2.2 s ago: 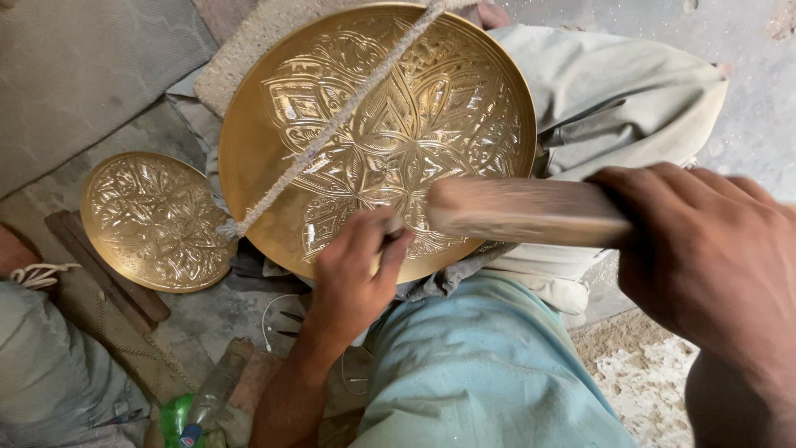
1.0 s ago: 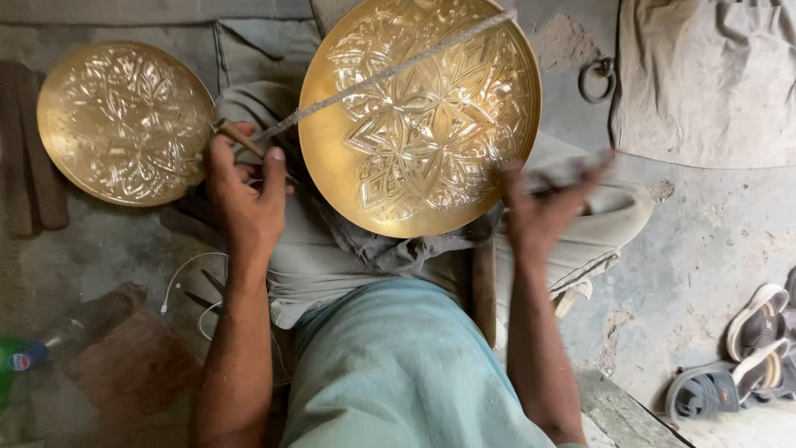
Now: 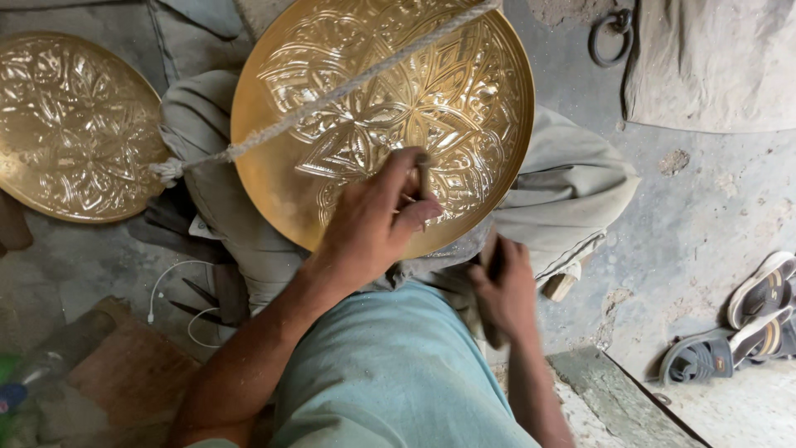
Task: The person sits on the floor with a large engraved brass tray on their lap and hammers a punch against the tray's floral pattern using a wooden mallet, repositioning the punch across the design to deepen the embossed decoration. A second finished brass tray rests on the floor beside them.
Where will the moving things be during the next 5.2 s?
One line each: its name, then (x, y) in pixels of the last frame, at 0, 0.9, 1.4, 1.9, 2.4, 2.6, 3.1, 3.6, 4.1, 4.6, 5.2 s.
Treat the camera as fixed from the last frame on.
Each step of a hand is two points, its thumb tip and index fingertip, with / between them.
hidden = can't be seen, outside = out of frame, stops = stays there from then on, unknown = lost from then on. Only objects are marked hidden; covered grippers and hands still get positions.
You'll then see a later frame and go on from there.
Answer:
wooden mallet stick: (494, 286) (563, 136) (595, 204) (600, 245) (608, 252) (612, 251) (579, 257) (589, 241) (587, 227) (564, 160) (470, 127)
small engraving punch: (420, 187) (419, 180) (448, 182) (468, 192) (474, 195) (474, 195) (463, 196) (455, 191) (411, 184) (360, 193) (353, 204)
left hand: (436, 203)/(424, 161) (438, 193)/(422, 163) (455, 198)/(452, 169) (460, 206)/(472, 181) (464, 216)/(471, 189) (461, 215)/(470, 186) (452, 213)/(457, 186) (445, 208)/(456, 176) (413, 197)/(411, 171) (379, 199)/(354, 193) (375, 207)/(352, 203)
right hand: (466, 260)/(497, 226) (578, 137)/(567, 102) (621, 201)/(612, 156) (597, 245)/(611, 206) (587, 262)/(601, 222) (586, 267)/(607, 224) (580, 262)/(592, 225) (586, 243)/(584, 204) (576, 230)/(578, 183) (564, 164)/(554, 112) (467, 97)/(443, 84)

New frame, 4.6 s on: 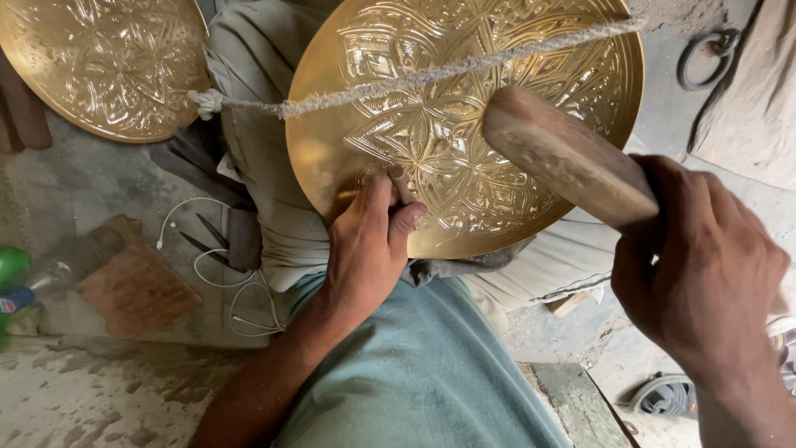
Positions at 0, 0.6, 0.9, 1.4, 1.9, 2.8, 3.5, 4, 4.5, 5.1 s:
wooden mallet stick: (634, 209) (551, 158) (538, 132) (564, 150) (574, 152) (487, 149) (491, 145) (526, 159) (692, 257) (690, 204)
small engraving punch: (404, 193) (395, 203) (385, 202) (381, 215) (385, 223) (388, 218) (392, 216) (398, 215) (435, 203) (471, 194)
left hand: (423, 204)/(398, 190) (417, 211)/(394, 202) (411, 212)/(385, 212) (405, 219)/(378, 227) (409, 223)/(380, 228) (415, 226)/(387, 232) (422, 226)/(393, 230) (427, 226)/(395, 229) (454, 219)/(438, 189) (487, 215)/(474, 185)
right hand: (641, 220)/(650, 163) (568, 133)/(545, 111) (545, 144)/(529, 119) (492, 140)/(494, 117) (470, 140)/(473, 108) (482, 159)/(482, 131) (451, 133)/(468, 101) (507, 172)/(513, 126) (690, 282)/(718, 217) (672, 225)/(708, 169)

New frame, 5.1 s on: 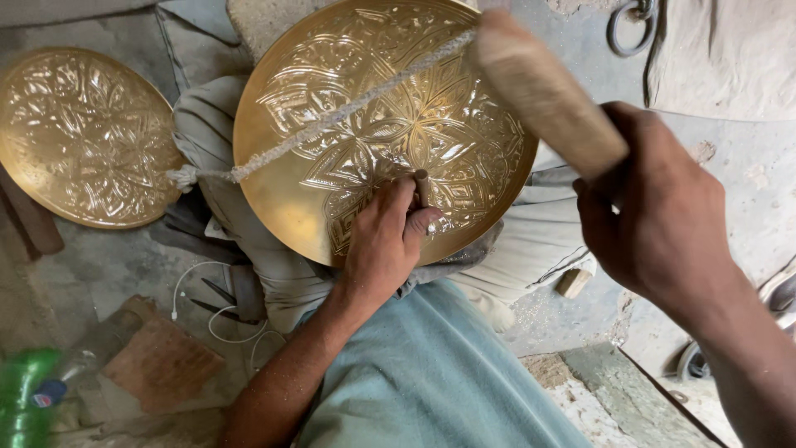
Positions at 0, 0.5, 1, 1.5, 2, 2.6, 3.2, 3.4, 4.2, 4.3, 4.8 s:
wooden mallet stick: (603, 152) (623, 192) (621, 236) (602, 246) (590, 249) (592, 228) (582, 218) (553, 186) (453, 128) (388, 134) (439, 146)
small engraving punch: (422, 193) (452, 190) (464, 202) (469, 203) (466, 205) (449, 200) (368, 220) (349, 219) (355, 226) (347, 222) (355, 229)
left hand: (440, 208)/(423, 185) (456, 214)/(450, 179) (462, 220)/(467, 192) (462, 223)/(465, 197) (452, 221)/(463, 195) (444, 217)/(449, 190) (393, 218)/(373, 202) (375, 220)/(355, 213) (374, 223)/(356, 230) (372, 223)/(357, 229) (382, 229)/(359, 243)
right hand: (595, 174)/(608, 118) (618, 210)/(623, 159) (603, 249)/(620, 203) (594, 267)/(609, 230) (593, 267)/(603, 221) (594, 235)/(600, 192) (579, 234)/(569, 173) (578, 203)/(555, 148) (417, 136)/(389, 116) (416, 134)/(380, 106) (412, 154)/(399, 126)

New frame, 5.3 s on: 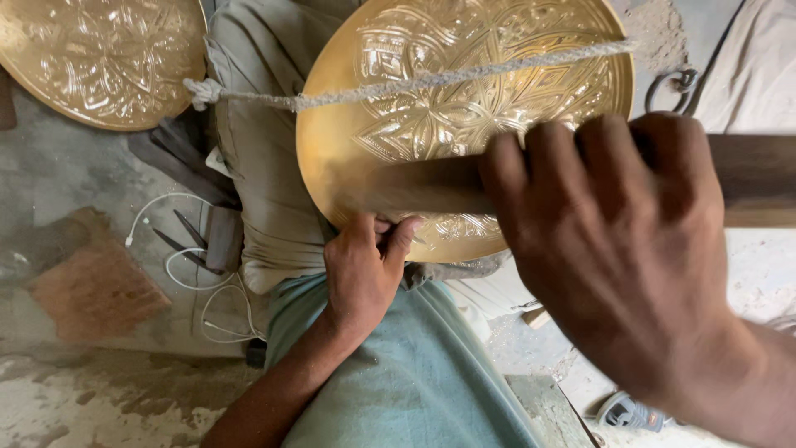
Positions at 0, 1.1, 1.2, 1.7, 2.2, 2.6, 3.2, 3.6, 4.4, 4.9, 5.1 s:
wooden mallet stick: (609, 182) (475, 326) (471, 330) (471, 330) (660, 292) (627, 279) (634, 249) (638, 242) (645, 231) (586, 161) (609, 175)
small engraving punch: (389, 223) (278, 222) (260, 231) (408, 223) (478, 214) (485, 217) (475, 204) (476, 197) (407, 193) (407, 197) (407, 200)
large engraved brass tray: (465, 115) (442, 140) (454, 127) stops
left hand: (417, 224)/(387, 232) (309, 236)/(282, 217) (293, 244)/(265, 223) (420, 239)/(416, 213) (477, 235)/(487, 202) (477, 231)/(485, 210) (466, 219)/(477, 196) (469, 216)/(478, 192) (440, 207)/(408, 190) (434, 209)/(405, 199) (431, 208)/(406, 198)
right hand: (502, 140)/(515, 121) (433, 244)/(572, 238) (515, 241)/(612, 243) (520, 251)/(519, 221) (584, 292)/(621, 285) (620, 274)/(623, 244) (623, 263)/(638, 228) (633, 256)/(637, 223) (647, 252)/(649, 202) (613, 178)/(603, 126) (592, 142)/(573, 126)

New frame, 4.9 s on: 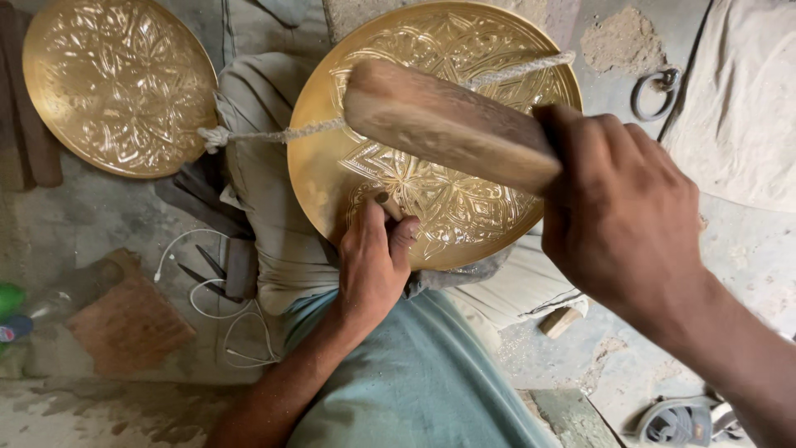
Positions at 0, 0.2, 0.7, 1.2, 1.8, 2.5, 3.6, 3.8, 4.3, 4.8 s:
wooden mallet stick: (529, 156) (540, 163) (526, 148) (594, 188) (647, 196) (615, 282) (595, 287) (595, 289) (611, 277) (612, 220)
small engraving punch: (393, 209) (394, 212) (404, 209) (417, 203) (437, 204) (483, 224) (485, 221) (483, 220) (447, 206) (413, 203)
left hand: (419, 218)/(392, 212) (417, 217)/(392, 210) (424, 221)/(398, 215) (432, 224)/(413, 205) (453, 222)/(436, 197) (470, 236)/(482, 214) (470, 242)/(484, 221) (465, 235)/(487, 217) (449, 224)/(445, 201) (423, 223)/(409, 194)
right hand: (569, 171)/(551, 125) (538, 139)/(520, 127) (572, 150)/(555, 124) (590, 170)/(575, 138) (622, 217)/(641, 162) (622, 290)/(626, 248) (600, 302)/(608, 260) (602, 299)/(607, 262) (618, 281)/(612, 249) (620, 229)/(617, 186)

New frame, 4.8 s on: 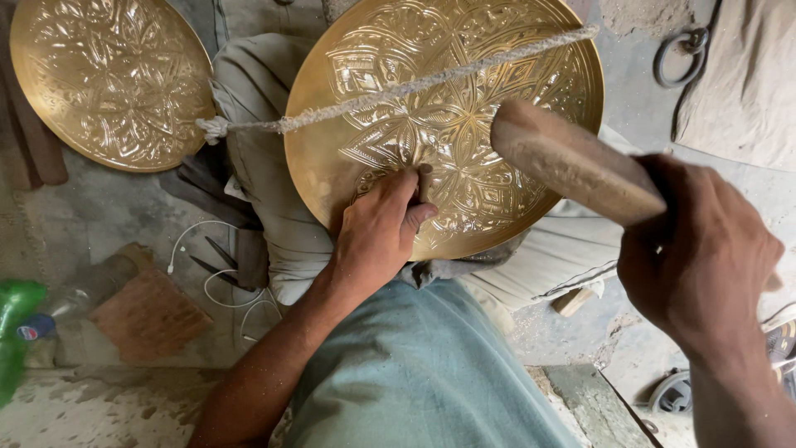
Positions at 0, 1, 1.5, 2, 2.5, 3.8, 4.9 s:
wooden mallet stick: (641, 199) (508, 165) (549, 167) (515, 166) (544, 167) (626, 152) (618, 149)
small engraving punch: (424, 187) (382, 220) (383, 224) (393, 234) (405, 216) (442, 188) (444, 185)
left hand: (436, 208)/(419, 178) (408, 222)/(388, 227) (409, 226)/(389, 234) (414, 225)/(392, 235) (423, 220)/(401, 207) (459, 205)/(443, 177) (459, 202)/(440, 185)
right hand: (647, 207)/(645, 161) (478, 156)/(485, 135) (469, 150)/(471, 132) (476, 165)/(498, 150) (544, 167)/(538, 152) (642, 161)/(612, 123) (638, 159)/(625, 107)

